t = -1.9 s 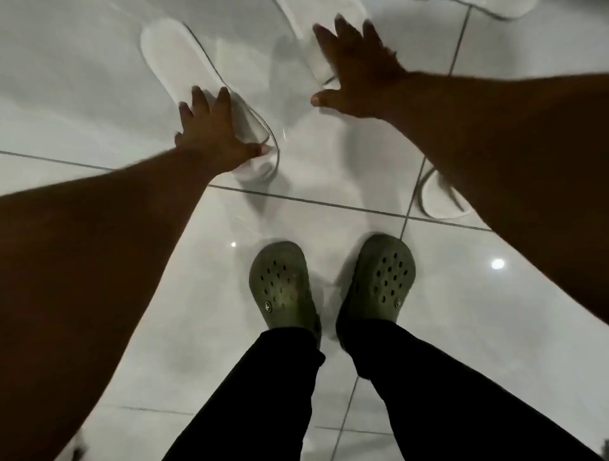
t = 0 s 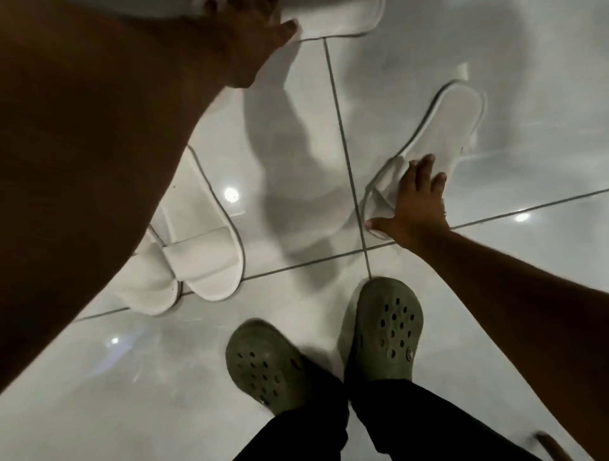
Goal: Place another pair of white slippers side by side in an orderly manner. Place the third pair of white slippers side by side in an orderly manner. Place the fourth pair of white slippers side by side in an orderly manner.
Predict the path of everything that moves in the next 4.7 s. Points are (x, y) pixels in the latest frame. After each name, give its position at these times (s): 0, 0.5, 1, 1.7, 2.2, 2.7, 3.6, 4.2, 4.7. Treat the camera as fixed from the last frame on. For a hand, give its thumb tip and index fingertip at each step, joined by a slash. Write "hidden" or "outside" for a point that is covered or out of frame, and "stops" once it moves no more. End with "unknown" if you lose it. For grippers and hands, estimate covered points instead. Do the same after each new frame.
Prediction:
white slipper: (141, 266) (141, 266) (141, 266) (141, 266) (85, 234) outside hidden hidden hidden
white slipper: (195, 221) (195, 221) (195, 221) (195, 221) (163, 215) (5, 238) hidden hidden hidden
white slipper: hidden (321, 124) (365, 160) (382, 162) (382, 162) (382, 162) (382, 162) (469, 138) (565, 105)
white slipper: (428, 157) (443, 152) (455, 144) (457, 160) (457, 160) (457, 160) (457, 160) (587, 115) outside
right hand: (364, 222)/(415, 162) (399, 233)/(427, 162) (438, 229)/(434, 155) (264, 282)/(258, 189) (180, 292)/(152, 217) (32, 317)/outside (445, 233)/(483, 157) (548, 199)/(556, 124) outside

